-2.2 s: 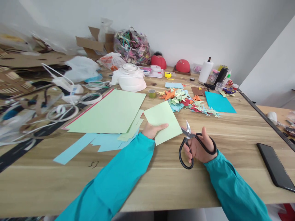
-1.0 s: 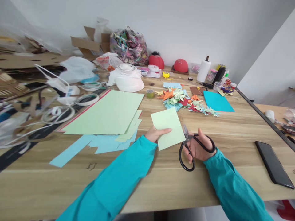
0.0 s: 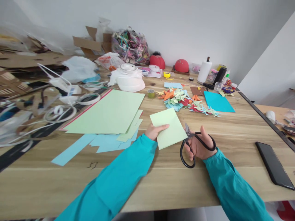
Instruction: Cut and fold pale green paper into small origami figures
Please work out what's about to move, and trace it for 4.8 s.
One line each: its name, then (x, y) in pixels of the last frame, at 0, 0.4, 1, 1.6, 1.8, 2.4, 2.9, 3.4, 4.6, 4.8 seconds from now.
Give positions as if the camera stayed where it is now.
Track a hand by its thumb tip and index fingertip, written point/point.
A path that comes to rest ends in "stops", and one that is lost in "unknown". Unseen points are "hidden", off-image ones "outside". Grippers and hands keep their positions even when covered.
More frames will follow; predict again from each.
pale green paper square: (168, 128) (169, 129) (171, 129) (172, 131) (172, 132) (173, 133) (173, 134) (172, 139) (174, 139) (174, 136)
left hand: (171, 125)/(168, 120) (171, 126)/(169, 121) (173, 127)/(171, 123) (174, 129)/(173, 124) (175, 129)/(174, 125) (176, 129)/(177, 122) (173, 127)/(173, 124) (173, 130)/(174, 126) (173, 131)/(175, 127) (174, 128)/(174, 125)
right hand: (200, 125)/(181, 130) (200, 125)/(181, 131) (202, 124)/(184, 133) (200, 126)/(182, 132) (199, 125)/(182, 134) (202, 124)/(183, 126) (202, 125)/(184, 133) (199, 127)/(182, 137) (201, 125)/(182, 134) (203, 124)/(183, 128)

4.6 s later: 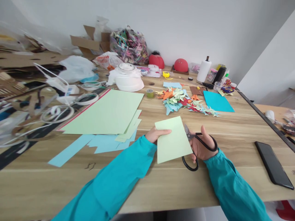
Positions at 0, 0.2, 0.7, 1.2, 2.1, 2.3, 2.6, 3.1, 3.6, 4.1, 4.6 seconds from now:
pale green paper square: (173, 139) (173, 136) (173, 140) (175, 138) (176, 142) (175, 147) (177, 146) (178, 144) (178, 143) (179, 144) (179, 149)
left hand: (172, 131)/(173, 127) (172, 129)/(173, 125) (173, 133)/(175, 128) (174, 131)/(176, 127) (173, 129)/(174, 129) (174, 133)/(175, 130) (174, 133)/(175, 130) (174, 131)/(174, 130) (174, 130)/(174, 130) (175, 132)/(175, 132) (176, 135)/(176, 133)
right hand: (200, 125)/(180, 134) (202, 124)/(182, 128) (201, 125)/(180, 131) (201, 125)/(182, 127) (200, 126)/(187, 141) (200, 127)/(186, 139) (200, 125)/(182, 134) (203, 123)/(183, 129) (203, 123)/(184, 125) (203, 123)/(183, 126) (202, 124)/(181, 127)

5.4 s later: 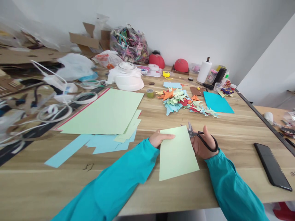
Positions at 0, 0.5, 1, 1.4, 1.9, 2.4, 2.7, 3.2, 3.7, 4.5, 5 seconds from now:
black-handled scissors: (196, 135) (201, 130) (195, 135) (194, 135) (193, 140) (192, 139) (192, 140) (193, 140) (193, 140) (193, 137) (196, 133)
pale green paper square: (178, 152) (177, 148) (176, 145) (171, 141) (175, 142) (174, 142) (174, 142) (174, 142) (174, 142) (174, 141) (174, 139)
left hand: (176, 137)/(176, 134) (174, 133)/(174, 132) (172, 132)/(172, 131) (169, 128)/(169, 126) (171, 130)/(170, 129) (172, 130)/(170, 130) (172, 130)/(170, 130) (172, 130)/(170, 130) (172, 130)/(169, 130) (171, 129)/(169, 130) (170, 128)/(168, 128)
right hand: (203, 125)/(183, 131) (211, 122)/(193, 122) (190, 133)/(188, 132) (189, 136)/(186, 131) (185, 142)/(180, 132) (187, 141)/(181, 132) (185, 142)/(180, 133) (185, 142)/(180, 132) (184, 142)/(180, 132) (186, 138)/(184, 131) (191, 132)/(194, 124)

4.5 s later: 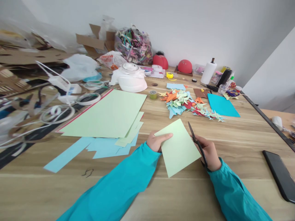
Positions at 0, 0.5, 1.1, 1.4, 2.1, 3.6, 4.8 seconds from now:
black-handled scissors: (198, 144) (200, 139) (207, 134) (210, 133) (219, 139) stops
pale green paper square: (177, 147) (177, 145) (177, 145) (178, 143) (183, 147) (191, 140) (181, 145)
left hand: (175, 134)/(172, 135) (173, 133)/(171, 132) (177, 138)/(173, 133) (177, 137)/(174, 132) (177, 135)/(175, 136) (130, 127)/(133, 116) (175, 147)/(175, 150)
right hand: (191, 144)/(188, 136) (195, 138)/(198, 128) (209, 139)/(208, 134) (215, 139)/(212, 141) (192, 140)/(193, 143) (200, 135)/(199, 131) (187, 159)/(182, 151)

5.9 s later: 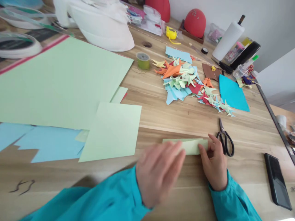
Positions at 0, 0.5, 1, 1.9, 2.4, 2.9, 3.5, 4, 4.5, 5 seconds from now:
left hand: (176, 164)/(186, 151) (187, 179)/(187, 155) (188, 181)/(186, 152) (188, 181)/(185, 151) (188, 180)/(184, 152) (186, 178)/(183, 152) (187, 178)/(185, 153) (187, 180)/(185, 154) (187, 180)/(185, 154) (182, 178)/(186, 152)
right hand: (201, 146)/(208, 135) (202, 147)/(210, 136) (202, 147)/(207, 139) (201, 147)/(204, 140) (203, 147)/(204, 143) (206, 148)/(208, 142) (203, 148)/(202, 144) stops

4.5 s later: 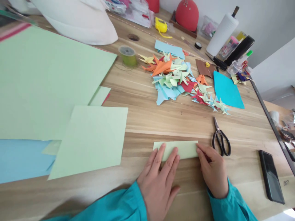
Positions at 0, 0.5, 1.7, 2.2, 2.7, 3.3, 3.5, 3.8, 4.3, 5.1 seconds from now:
pale green paper square: (177, 150) (178, 150) (178, 149) (178, 148) (178, 149) (179, 135) (177, 124) (176, 124) (177, 124) (177, 122)
left hand: (182, 185)/(179, 157) (177, 183)/(181, 156) (185, 188)/(180, 156) (183, 186)/(179, 156) (172, 184)/(168, 155) (170, 158)/(162, 135) (182, 150)/(177, 131) (183, 149)/(181, 132) (167, 136)/(162, 128) (166, 124)/(167, 124)
right hand: (199, 150)/(195, 145) (199, 151)/(196, 146) (194, 156)/(195, 146) (182, 165)/(179, 159) (196, 162)/(192, 161) (192, 147)/(193, 147) (189, 137)/(190, 140) (184, 139)/(182, 132) (193, 137)/(190, 140) (182, 132)/(182, 129)

